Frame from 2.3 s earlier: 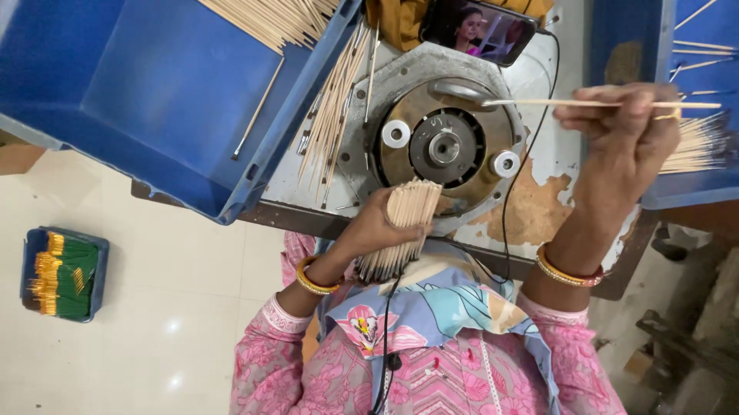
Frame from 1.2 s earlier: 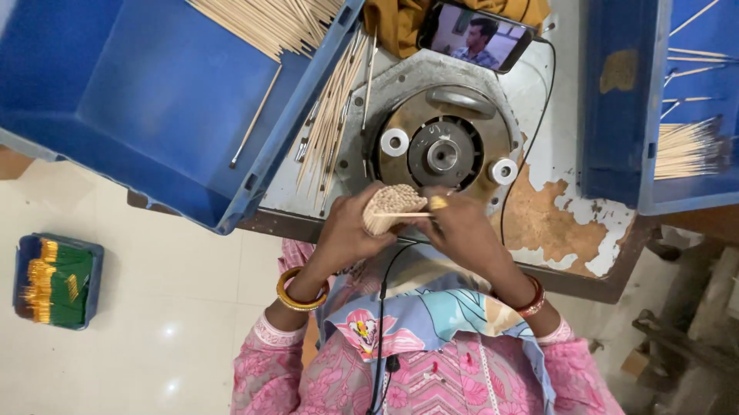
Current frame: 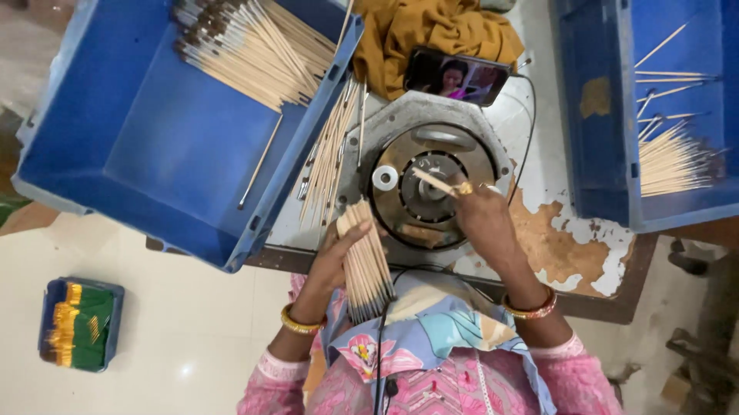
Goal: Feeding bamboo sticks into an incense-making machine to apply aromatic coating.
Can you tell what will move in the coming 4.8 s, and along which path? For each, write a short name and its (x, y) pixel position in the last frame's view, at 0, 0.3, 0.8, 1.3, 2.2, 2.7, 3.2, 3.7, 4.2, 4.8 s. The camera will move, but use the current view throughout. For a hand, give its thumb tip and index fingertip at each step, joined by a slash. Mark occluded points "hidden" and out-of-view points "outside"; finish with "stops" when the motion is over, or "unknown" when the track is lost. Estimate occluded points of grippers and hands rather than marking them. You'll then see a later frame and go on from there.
large bundle of dark-tipped wooden sticks: (365, 261) (359, 254) (364, 254) (370, 247) (377, 242) (352, 255) (366, 236) (362, 248) (364, 258) (367, 245)
small bunch of dark-tipped wooden sticks: (445, 187) (443, 191) (444, 183) (396, 239) (401, 236) (433, 189) (501, 200) (441, 197) (435, 185) (438, 218)
left hand: (371, 229)/(371, 217) (371, 241)/(362, 220) (371, 227)/(372, 216) (389, 251)/(383, 223) (393, 248)/(387, 225) (359, 235)/(357, 225) (387, 232)/(378, 215) (377, 240)/(369, 217) (370, 225)/(369, 213) (394, 241)/(385, 221)
right hand: (462, 196)/(459, 183) (440, 199)/(434, 183) (467, 195)/(462, 180) (424, 234)/(426, 229) (429, 238)/(427, 229) (448, 197)/(445, 178) (473, 211)/(468, 197) (440, 203)/(427, 186) (460, 201)/(459, 177) (448, 236)/(446, 219)

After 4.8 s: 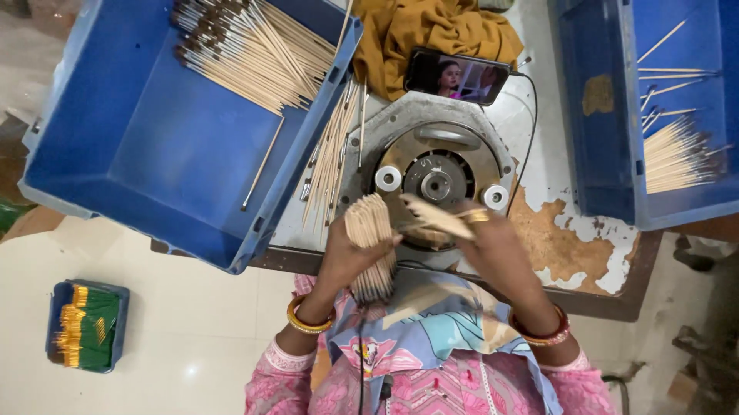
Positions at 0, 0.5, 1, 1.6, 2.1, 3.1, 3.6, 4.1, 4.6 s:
small bunch of dark-tipped wooden sticks: (441, 219) (431, 188) (439, 184) (413, 232) (435, 187) (426, 215) (436, 183) (435, 184) (394, 247)
left hand: (397, 242)/(388, 222) (379, 242)/(372, 218) (391, 239)/(384, 224) (396, 247)/(395, 224) (375, 242)/(371, 226) (392, 244)/(385, 222) (377, 248)/(371, 230) (384, 246)/(371, 224) (391, 256)/(388, 231)
right hand: (452, 237)/(448, 219) (447, 196)/(440, 176) (469, 196)/(464, 176) (437, 244)/(431, 223) (452, 194)/(450, 173) (438, 226)/(438, 207) (454, 201)/(455, 176) (451, 195)/(449, 176) (428, 247)/(428, 236)

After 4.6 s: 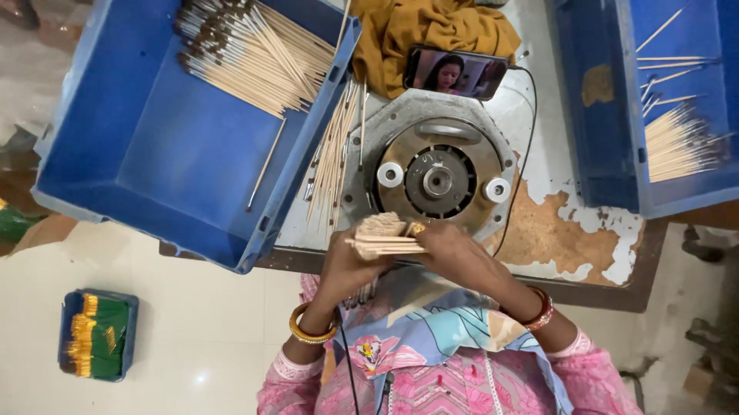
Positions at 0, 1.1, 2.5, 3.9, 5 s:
small bunch of dark-tipped wooden sticks: (395, 246) (447, 178) (406, 226) (434, 184) (410, 222)
left hand: (392, 254)/(388, 230) (393, 238)/(382, 222) (393, 244)/(388, 219) (372, 239)/(367, 222) (396, 241)/(389, 220)
right hand: (429, 245)/(428, 234) (473, 197)/(465, 172) (428, 234)/(425, 213) (456, 196)/(450, 175) (429, 230)/(424, 203)

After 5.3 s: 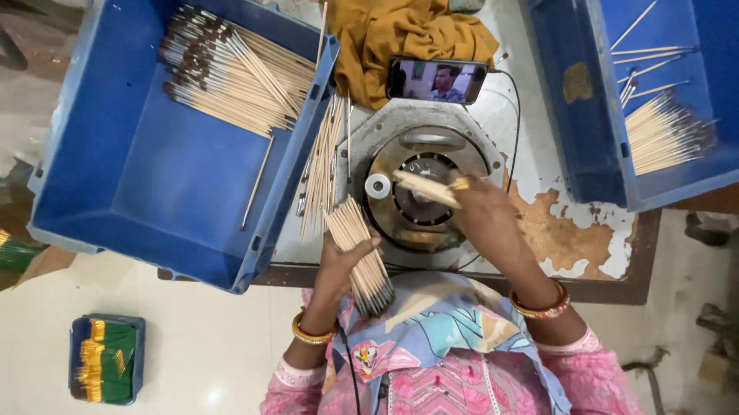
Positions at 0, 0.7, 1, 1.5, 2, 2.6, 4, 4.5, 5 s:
large bundle of dark-tipped wooden sticks: (359, 256) (364, 263) (359, 269) (364, 260) (356, 276) (373, 265) (374, 261) (372, 260) (290, 206)
small bunch of dark-tipped wooden sticks: (431, 190) (422, 234) (422, 196) (408, 240) (416, 202) (440, 208) (436, 203) (429, 205) (431, 216)
left hand: (376, 247)/(372, 237) (387, 260)/(385, 242) (367, 251)/(362, 234) (389, 259)/(388, 235) (369, 262)/(360, 245) (389, 253)/(381, 233) (393, 255)/(380, 239) (390, 251)/(377, 232) (299, 182)/(289, 170)
right hand: (453, 214)/(449, 187) (428, 247)/(430, 233) (441, 206)/(438, 179) (424, 250)/(422, 236) (436, 209)/(434, 182) (419, 218)/(425, 225) (417, 201)/(412, 200) (421, 204)/(408, 195) (418, 218)/(409, 216)

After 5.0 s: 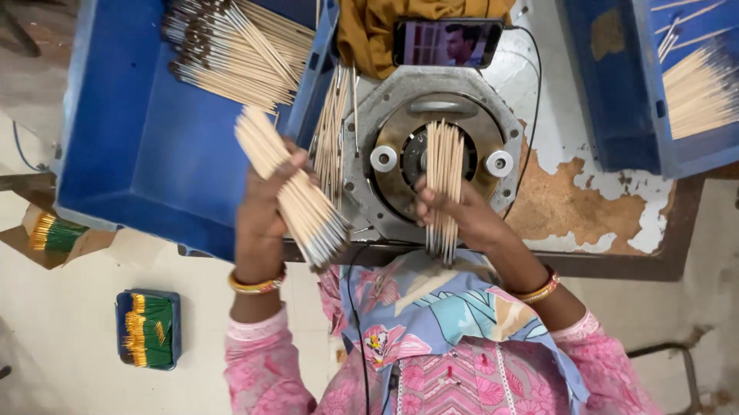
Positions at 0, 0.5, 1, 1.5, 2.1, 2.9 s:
large bundle of dark-tipped wooden sticks: (291, 188) (211, 124) (207, 141) stops
small bunch of dark-tipped wooden sticks: (443, 189) (420, 225) (386, 227) (419, 238) (424, 235) (429, 243)
left hand: (299, 161)/(288, 149) (254, 126)/(260, 110) (391, 241)/(409, 198) (433, 245)/(440, 228) (423, 257)/(434, 247) (432, 264)/(436, 253)
right hand: (428, 192)/(420, 190) (420, 266)/(423, 266) (437, 233)/(433, 222) (413, 209)/(404, 193) (431, 234)/(423, 236) (432, 251)/(432, 239)

